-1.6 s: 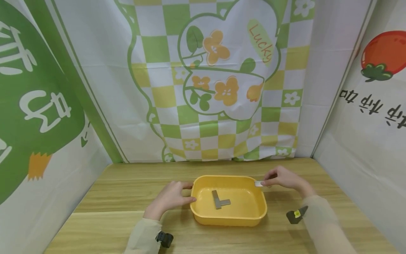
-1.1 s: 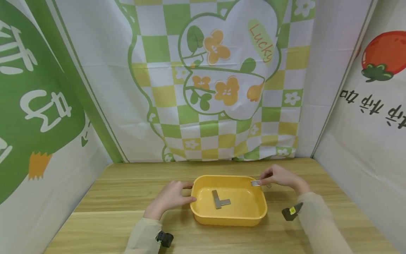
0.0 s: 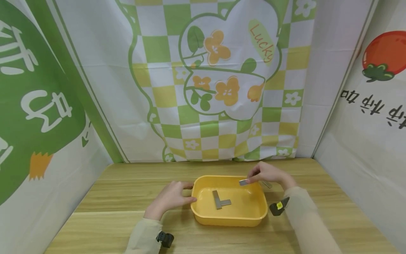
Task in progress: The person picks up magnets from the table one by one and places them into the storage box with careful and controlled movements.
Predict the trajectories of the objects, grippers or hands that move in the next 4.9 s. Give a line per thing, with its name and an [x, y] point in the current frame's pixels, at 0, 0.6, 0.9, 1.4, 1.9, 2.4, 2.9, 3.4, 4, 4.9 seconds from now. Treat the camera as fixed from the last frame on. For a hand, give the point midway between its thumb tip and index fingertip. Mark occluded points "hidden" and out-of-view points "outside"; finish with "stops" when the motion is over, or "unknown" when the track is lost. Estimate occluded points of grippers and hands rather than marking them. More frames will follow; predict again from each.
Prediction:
small silver bar magnet: [244, 182] [238, 183] [237, 184] [235, 187] [236, 190] [235, 191] hidden hidden hidden hidden
right hand: [240, 180] [236, 180] [234, 181] [233, 183] [232, 186] [233, 188] [234, 188] [237, 183] [239, 180] [248, 175]

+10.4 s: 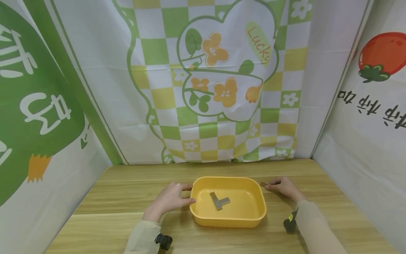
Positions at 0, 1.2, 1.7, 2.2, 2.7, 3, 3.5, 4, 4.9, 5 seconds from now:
right hand: [260, 185] [260, 184] [262, 183] [264, 183] [265, 184] [265, 183] [266, 182] [266, 180] [263, 177] [262, 177]

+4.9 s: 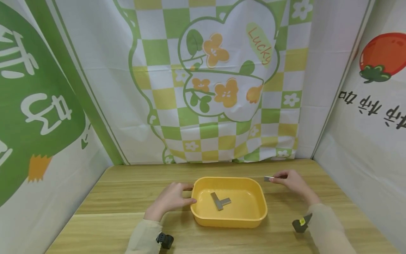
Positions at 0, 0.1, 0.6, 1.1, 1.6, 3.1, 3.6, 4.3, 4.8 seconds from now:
small silver bar magnet: [268, 179] [268, 179] [265, 178] [261, 177] [256, 177] [247, 180] [244, 180] [241, 182] [238, 184]
right hand: [264, 177] [263, 178] [261, 177] [257, 176] [252, 175] [242, 178] [240, 178] [237, 179] [236, 182]

